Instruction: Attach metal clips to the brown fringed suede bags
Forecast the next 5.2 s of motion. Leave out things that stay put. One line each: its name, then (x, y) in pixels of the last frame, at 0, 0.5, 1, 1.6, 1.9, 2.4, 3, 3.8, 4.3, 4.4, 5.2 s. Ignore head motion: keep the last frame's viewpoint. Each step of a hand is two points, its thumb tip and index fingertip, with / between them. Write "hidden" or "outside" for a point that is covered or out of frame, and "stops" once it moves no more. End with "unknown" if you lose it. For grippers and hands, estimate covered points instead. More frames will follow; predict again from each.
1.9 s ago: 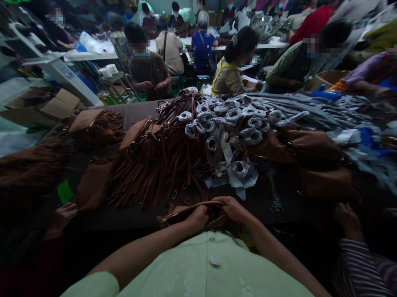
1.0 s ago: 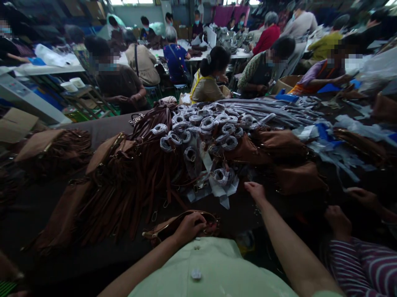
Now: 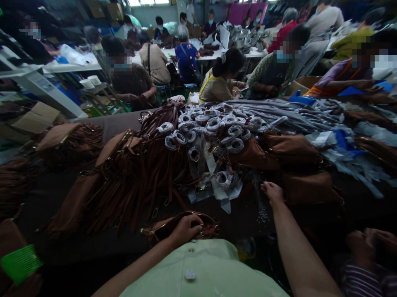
brown fringed suede bag: (177, 226) (168, 232) (167, 233) (168, 234) (170, 233) (182, 229) (182, 228) (180, 233) (177, 237) stops
coiled wrapped strap with metal clips: (223, 179) (223, 179) (223, 179) (223, 179) (223, 179) (223, 179) (199, 191) (177, 203) (174, 211) (175, 211) (177, 213)
left hand: (201, 227)/(203, 226) (199, 230)/(202, 227) (196, 234)/(198, 232) (194, 226)/(197, 226) (194, 224)/(196, 225) (213, 188)/(212, 189) (195, 202)/(195, 202) (195, 207)/(197, 204) (194, 222)/(196, 220) (193, 223)/(196, 222) (193, 219)/(195, 220)

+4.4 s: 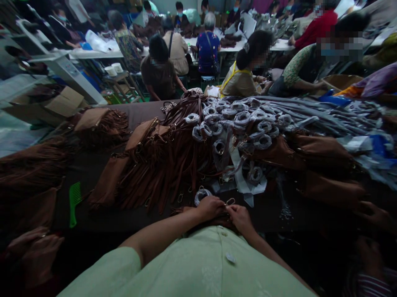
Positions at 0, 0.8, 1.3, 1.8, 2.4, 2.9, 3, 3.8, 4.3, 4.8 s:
left hand: (223, 210)/(225, 209) (223, 206)/(224, 208) (227, 206)/(227, 208) (229, 207)/(226, 208) (228, 207)/(226, 208) (231, 212)/(230, 211) (231, 213)/(230, 212) (230, 214)/(229, 214) (229, 216)/(228, 217) (219, 207)/(220, 207)
right hand: (226, 206)/(225, 212) (225, 212)/(225, 216) (226, 211)/(224, 213) (238, 209)/(241, 202) (245, 203)/(247, 198) (231, 210)/(231, 208) (231, 212)/(230, 210) (231, 212)/(229, 211) stops

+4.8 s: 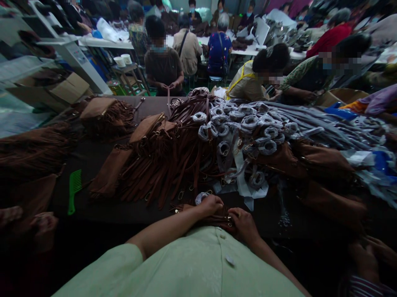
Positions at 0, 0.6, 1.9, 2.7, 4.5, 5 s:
brown fringed suede bag: (208, 219) (208, 222) (213, 218) (220, 217) hidden hidden
coiled wrapped strap with metal clips: (203, 199) (220, 200) hidden hidden hidden hidden
left hand: (220, 207)/(222, 207) (217, 217)/(219, 206) (194, 219)/(198, 204) (192, 223)/(189, 222) (189, 184)/(186, 182) unknown
right hand: (231, 214)/(227, 213) (225, 214)/(222, 202) (225, 220)/(222, 220) (194, 217)/(193, 216) unknown

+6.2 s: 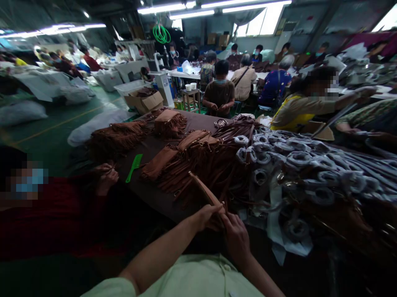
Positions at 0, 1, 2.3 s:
brown fringed suede bag: (208, 196) (222, 218) (228, 232)
right hand: (227, 224)/(221, 213) (256, 262)/(246, 251) (253, 270)/(247, 262)

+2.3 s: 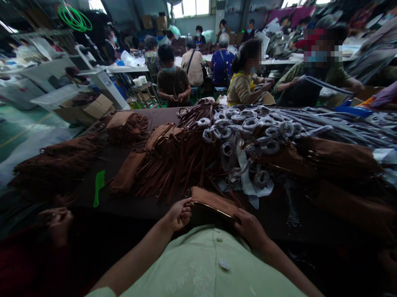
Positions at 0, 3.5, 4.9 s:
brown fringed suede bag: (214, 205) (212, 196) (222, 195)
left hand: (190, 198)/(188, 204) (233, 213)/(232, 213) (234, 208)/(237, 208)
right hand: (235, 222)/(230, 218) (234, 193)/(228, 190) (301, 198)/(300, 201)

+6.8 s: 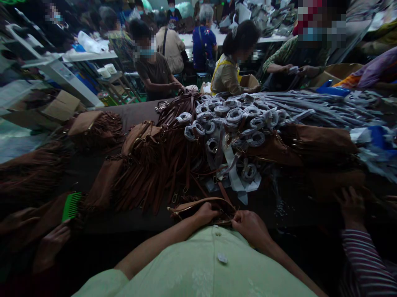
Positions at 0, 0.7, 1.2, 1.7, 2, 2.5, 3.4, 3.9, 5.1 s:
brown fringed suede bag: (202, 210) (200, 211) (199, 211) (197, 211) (197, 210) (194, 211) (201, 213) (200, 209) (199, 209)
coiled wrapped strap with metal clips: (212, 146) (212, 146) (212, 146) (212, 146) (212, 146) (212, 146) (212, 146) (209, 144) (188, 181)
left hand: (221, 216)/(225, 210) (219, 216)/(225, 211) (219, 216)/(225, 212) (217, 211)/(223, 210) (215, 213)/(220, 213) (217, 213)/(220, 211) (218, 201)/(218, 198) (213, 149)/(217, 147) (188, 182)/(191, 183)
right hand: (236, 221)/(235, 225) (235, 224)/(235, 228) (234, 223)/(234, 227) (227, 221)/(228, 225) (223, 222)/(219, 218) (220, 215)/(218, 213) (218, 213)/(216, 215) (221, 212)/(217, 213) (217, 210)/(215, 212)

